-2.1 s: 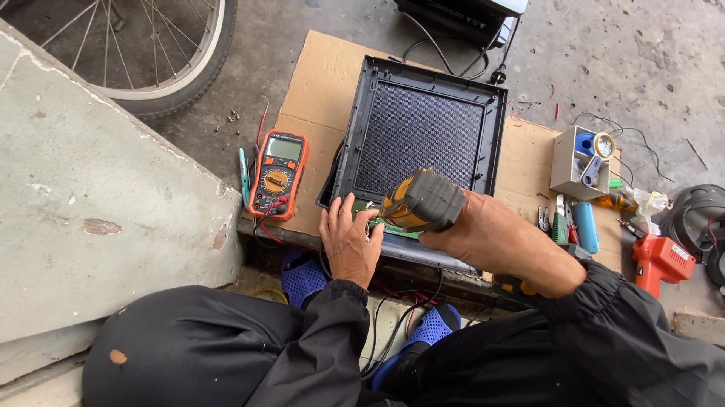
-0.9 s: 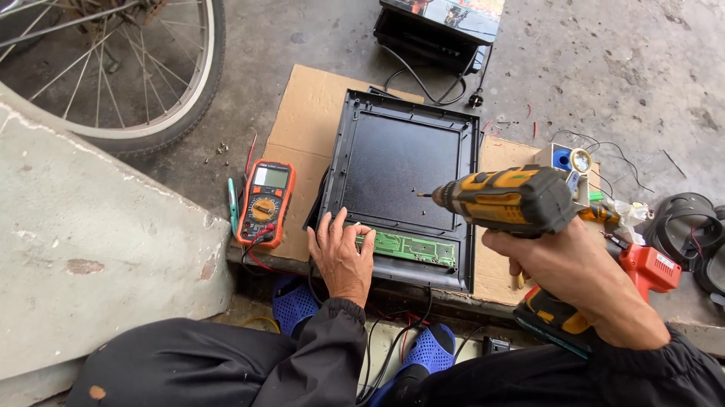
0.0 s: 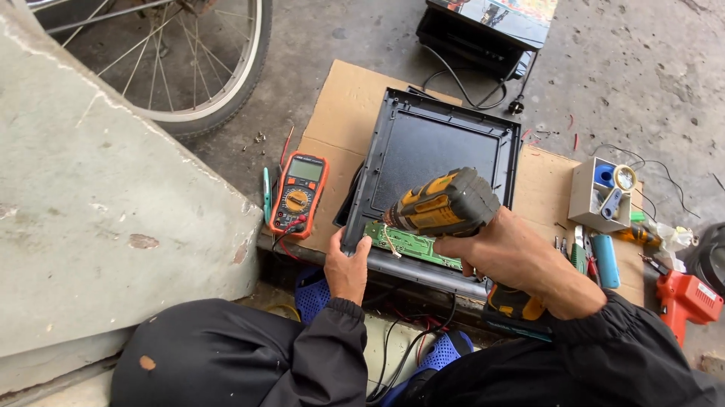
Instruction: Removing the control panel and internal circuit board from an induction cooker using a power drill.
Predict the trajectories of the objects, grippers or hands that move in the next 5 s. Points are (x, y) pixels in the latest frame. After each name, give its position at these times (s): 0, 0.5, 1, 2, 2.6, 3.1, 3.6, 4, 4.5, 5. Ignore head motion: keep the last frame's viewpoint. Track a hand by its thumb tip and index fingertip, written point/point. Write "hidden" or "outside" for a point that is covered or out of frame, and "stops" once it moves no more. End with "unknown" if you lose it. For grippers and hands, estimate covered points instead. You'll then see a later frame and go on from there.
yellow and black cordless drill: (447, 206) (445, 208) (441, 206) (441, 198) (421, 199) (420, 198) (410, 206) (441, 215) (541, 219) (458, 229)
left hand: (368, 234)/(347, 225) (354, 238)/(346, 220) (349, 235)/(346, 217) (349, 236)/(346, 217) (353, 236)/(353, 219) (379, 243)/(352, 215) (381, 236)/(371, 228) (377, 229)/(370, 229) (405, 192)/(402, 190) (354, 260)/(331, 255)
right hand: (437, 247)/(436, 232) (433, 249)/(433, 232) (432, 248)/(436, 245) (430, 243)/(440, 239) (414, 238)/(420, 227) (415, 236)/(415, 217) (404, 244)/(410, 217) (428, 258)/(442, 246) (521, 262)/(520, 244) (450, 275)/(447, 244)

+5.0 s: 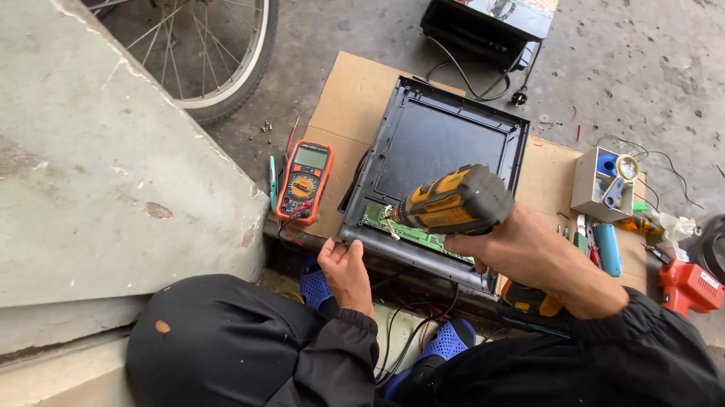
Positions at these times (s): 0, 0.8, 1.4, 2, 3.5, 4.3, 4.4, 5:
yellow and black cordless drill: (459, 203) (440, 208) (439, 208) (437, 207) (419, 204) (421, 208) (422, 208) (584, 205)
left hand: (357, 242)/(335, 239) (379, 232)/(363, 232) (380, 232)/(365, 232) (379, 231)/(364, 232) (381, 232)/(366, 231) (379, 230)/(374, 224) (379, 229)/(374, 225) (394, 212)/(387, 210)
right hand: (451, 247)/(448, 220) (423, 248)/(430, 224) (425, 247)/(427, 237) (424, 246)/(426, 238) (404, 247)/(411, 220) (408, 249)/(416, 223) (409, 248)/(419, 224) (551, 245)/(547, 237)

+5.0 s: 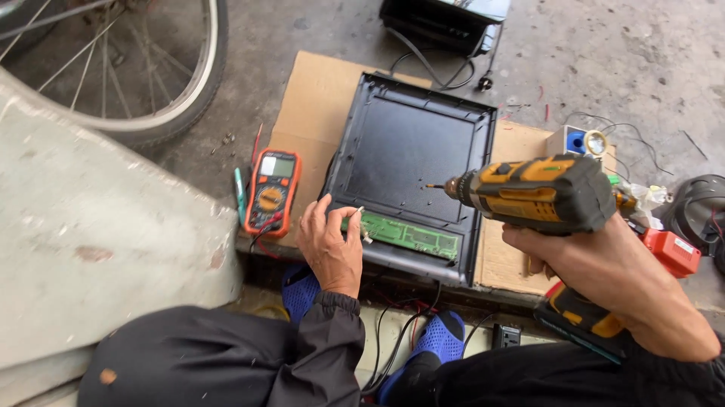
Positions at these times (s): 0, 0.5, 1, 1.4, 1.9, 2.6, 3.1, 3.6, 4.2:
yellow and black cordless drill: (538, 194) (551, 224) (526, 242) (523, 246) (521, 249) (520, 251) (518, 251) (491, 246) (483, 238)
left hand: (360, 216)/(352, 215) (387, 181)/(388, 175) (398, 265)/(396, 272) (398, 249)/(399, 261) (398, 251)/(398, 266) (326, 233)/(354, 232) (325, 234)/(353, 234) (325, 235)/(354, 232) (416, 272)/(410, 274)
right hand: (510, 239)/(507, 230) (535, 264)/(528, 255) (518, 288)/(509, 272) (514, 290)/(506, 270) (512, 294)/(508, 273) (513, 296)/(506, 275) (509, 296)/(506, 274) (490, 289)/(481, 259) (484, 282)/(477, 252)

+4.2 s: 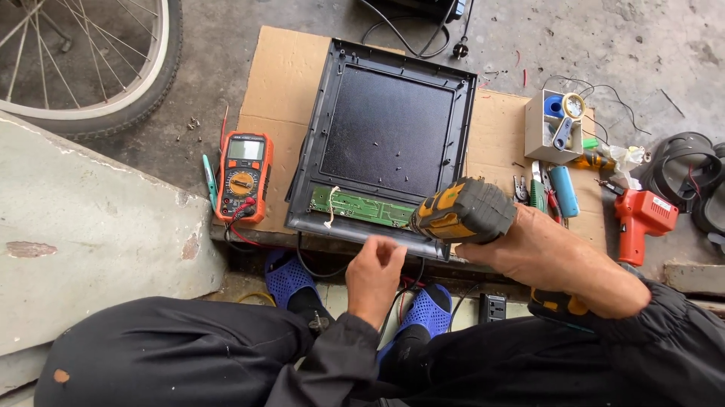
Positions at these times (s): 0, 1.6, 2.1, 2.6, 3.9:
yellow and black cordless drill: (464, 213) (491, 196) (438, 206) (427, 212) (425, 198)
black cooker top panel with green circuit board: (383, 147) hidden hidden (372, 171) (389, 148)
right hand: (465, 257)/(459, 227) (493, 246)/(475, 206) (451, 257)/(429, 217) (444, 257)/(428, 221) (415, 239)/(420, 206)

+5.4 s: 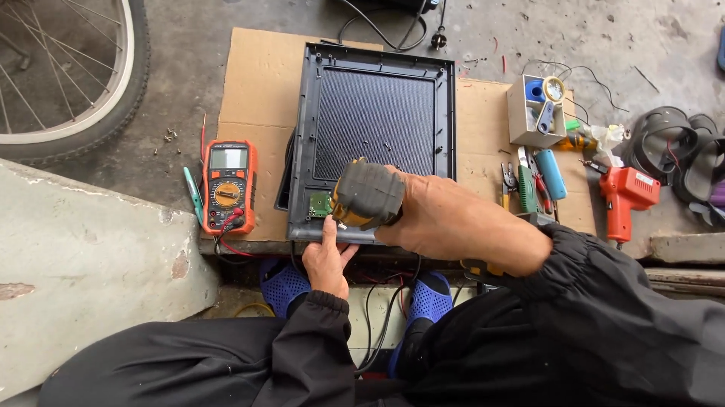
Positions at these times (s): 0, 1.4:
left hand: (331, 215)/(337, 231) (348, 220)/(332, 207)

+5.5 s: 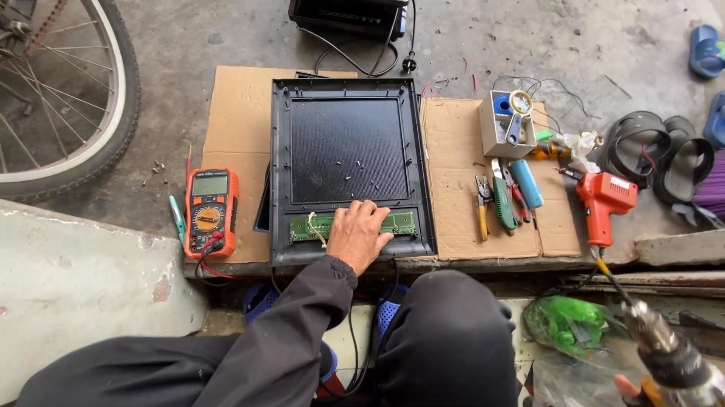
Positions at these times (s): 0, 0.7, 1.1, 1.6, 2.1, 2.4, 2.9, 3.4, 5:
yellow and black cordless drill: hidden (547, 272) (532, 276) (517, 273) (514, 269) (505, 257) (480, 234) (481, 237) hidden
left hand: (388, 237)/(385, 213) (393, 238)/(386, 214) (394, 239)/(388, 214) (394, 239)/(388, 214) (394, 239)/(388, 214) (394, 240)/(387, 213) (395, 238)/(387, 213) (396, 237)/(388, 211) (363, 235)/(363, 212)

